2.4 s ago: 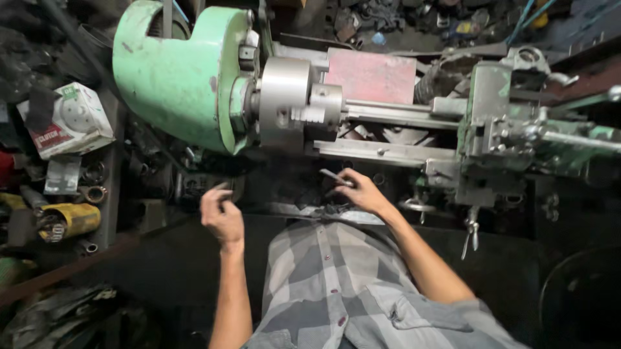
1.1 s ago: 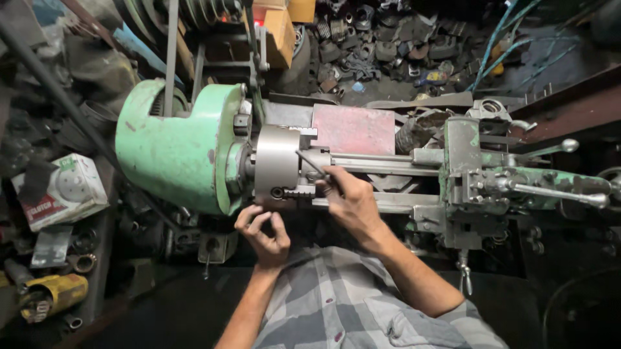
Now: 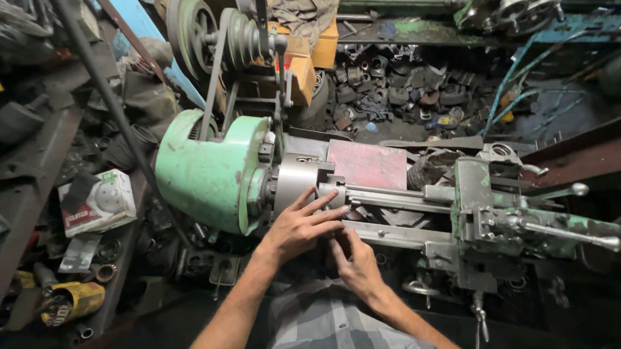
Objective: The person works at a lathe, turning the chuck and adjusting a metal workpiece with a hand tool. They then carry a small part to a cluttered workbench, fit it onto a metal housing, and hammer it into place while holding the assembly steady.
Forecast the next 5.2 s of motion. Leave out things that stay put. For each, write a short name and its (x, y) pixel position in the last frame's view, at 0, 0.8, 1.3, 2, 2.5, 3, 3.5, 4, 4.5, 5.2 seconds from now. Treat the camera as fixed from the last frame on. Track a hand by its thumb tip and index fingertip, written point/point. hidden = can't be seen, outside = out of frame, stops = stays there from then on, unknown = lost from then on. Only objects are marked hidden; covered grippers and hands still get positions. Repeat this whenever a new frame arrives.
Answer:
slim metal hand file: (325, 204) (341, 182) (342, 176) (344, 167) (355, 252) hidden hidden hidden hidden hidden
small cylindrical metal part: hidden hidden hidden hidden hidden (373, 245) (315, 318) outside outside hidden
left hand: (320, 228)/(336, 223) (327, 180)/(341, 166) (326, 183)/(341, 164) (342, 177)/(333, 170) (357, 276)/(362, 267) (350, 273)/(351, 258) (312, 331)/(313, 328) outside outside outside
right hand: (332, 243)/(335, 232) (341, 235)/(342, 222) (351, 170)/(356, 167) (369, 163)/(361, 168) (381, 196)/(373, 206) (383, 226)/(374, 245) (320, 292)/(323, 292) outside outside outside

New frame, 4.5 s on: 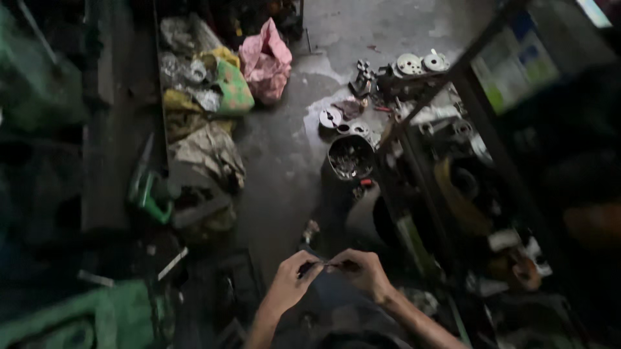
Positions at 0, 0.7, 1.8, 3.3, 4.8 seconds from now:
small cylindrical metal part: (325, 263) hidden outside outside outside
left hand: (321, 263)/(318, 260) (255, 98)/(260, 96) outside outside outside
right hand: (332, 268)/(332, 262) (271, 71)/(272, 67) outside outside outside

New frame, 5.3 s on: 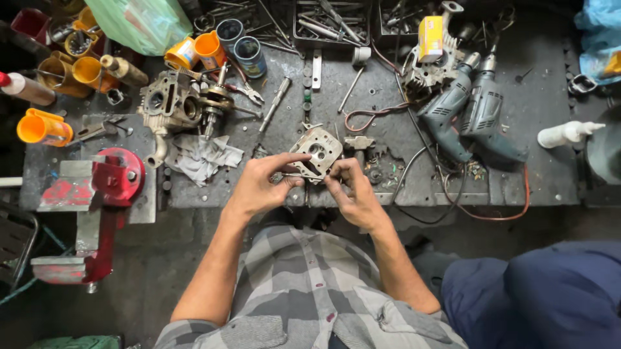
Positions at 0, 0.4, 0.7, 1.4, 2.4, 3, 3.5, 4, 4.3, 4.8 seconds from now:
small cylindrical metal part: (309, 175) (299, 165) (283, 146) (296, 110) hidden hidden hidden hidden hidden hidden
square metal cylinder head housing: (317, 150) (317, 150) (317, 150) hidden (318, 163) (314, 169) (312, 174) (314, 173) (313, 173) (310, 175)
left hand: (299, 183)/(307, 154) (297, 166)/(294, 135) (279, 143)/(286, 116) (305, 110)/(294, 70) (304, 199)/(301, 151) (292, 165)/(278, 183) (291, 174)/(286, 178) (299, 171)/(292, 163) (301, 174)/(293, 163) (288, 158)/(295, 150)
right hand: (327, 180)/(334, 171) (315, 180)/(311, 179) (288, 165)/(290, 165) (300, 97)/(328, 79) (339, 153)/(337, 139) (334, 148)/(336, 151) (328, 156)/(332, 149) (338, 170)/(333, 153) (335, 181)/(329, 159) (323, 164)/(322, 155)

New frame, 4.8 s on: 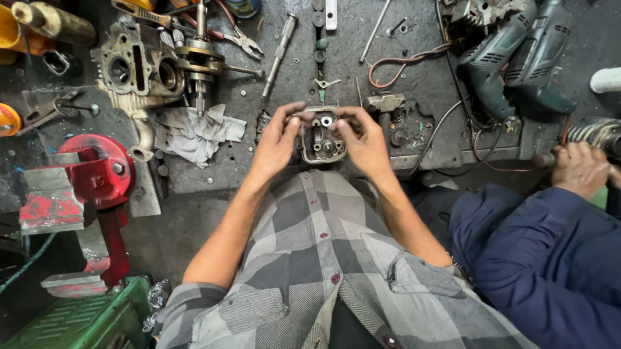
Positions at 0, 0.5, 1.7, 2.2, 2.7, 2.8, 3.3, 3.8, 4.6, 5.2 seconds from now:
small cylindrical metal part: hidden (316, 118) hidden (325, 120) stops
left hand: (297, 120)/(303, 108) (312, 126)/(314, 110) (314, 121)/(322, 117) (316, 127)/(318, 107) (330, 118)/(331, 106) (331, 118)/(332, 105) (327, 112)/(329, 96) (331, 119)/(332, 105) (327, 117)/(328, 103) (333, 122)/(332, 106)
right hand: (338, 125)/(336, 113) (322, 124)/(327, 118) (353, 113)/(355, 110) (357, 114)/(360, 105) (334, 106)/(334, 91) (333, 106)/(334, 91) (334, 108)/(335, 94) stops

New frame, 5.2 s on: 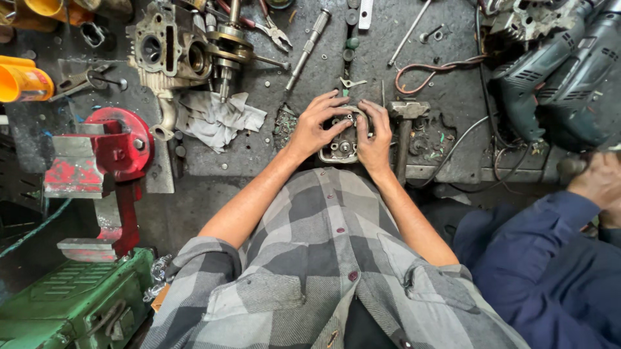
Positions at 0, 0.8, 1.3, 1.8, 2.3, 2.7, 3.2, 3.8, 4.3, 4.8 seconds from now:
knurled steel punch: (307, 50) (312, 36) (315, 68) (335, 79) (350, 83) (356, 83) (355, 88) (351, 91) stops
left hand: (352, 122)/(353, 107) (315, 46)/(306, 27) (310, 60)/(324, 64) (321, 71)/(340, 83) (341, 75)/(358, 85) (347, 78)/(362, 89) (349, 80)/(364, 91) (346, 83)/(361, 93) (347, 85)/(360, 99) (374, 78)/(359, 88)
right hand: (356, 110)/(359, 97) (353, 109)/(355, 96) (418, 122)/(428, 111) (379, 118)/(381, 108) (391, 119)/(392, 110) (372, 117)/(372, 104) (347, 108)/(341, 96) (346, 113)/(340, 103) stops

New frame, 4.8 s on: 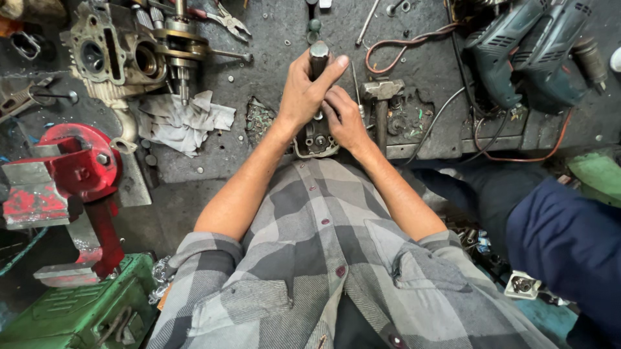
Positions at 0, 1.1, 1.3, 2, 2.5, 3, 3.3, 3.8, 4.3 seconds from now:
hammer with dark handle: (381, 115) (385, 118) (392, 116) (411, 94) (409, 89) (390, 96) (389, 102) (392, 100) (385, 108)
left hand: (343, 60)/(329, 72) (346, 67)/(327, 85) (345, 66)/(327, 84) (345, 68)/(333, 84) (347, 67)/(331, 81) (346, 68)/(332, 80) (347, 69)/(337, 80) (352, 65)/(337, 80) (355, 70)/(342, 83)
right hand: (319, 97)/(316, 88) (372, 110)/(388, 95) (380, 102)/(387, 94) (389, 68)/(376, 72) (379, 50)/(371, 64) (357, 64)/(357, 77) (353, 66)/(351, 74) (357, 67)/(352, 74) (353, 78)/(348, 74)

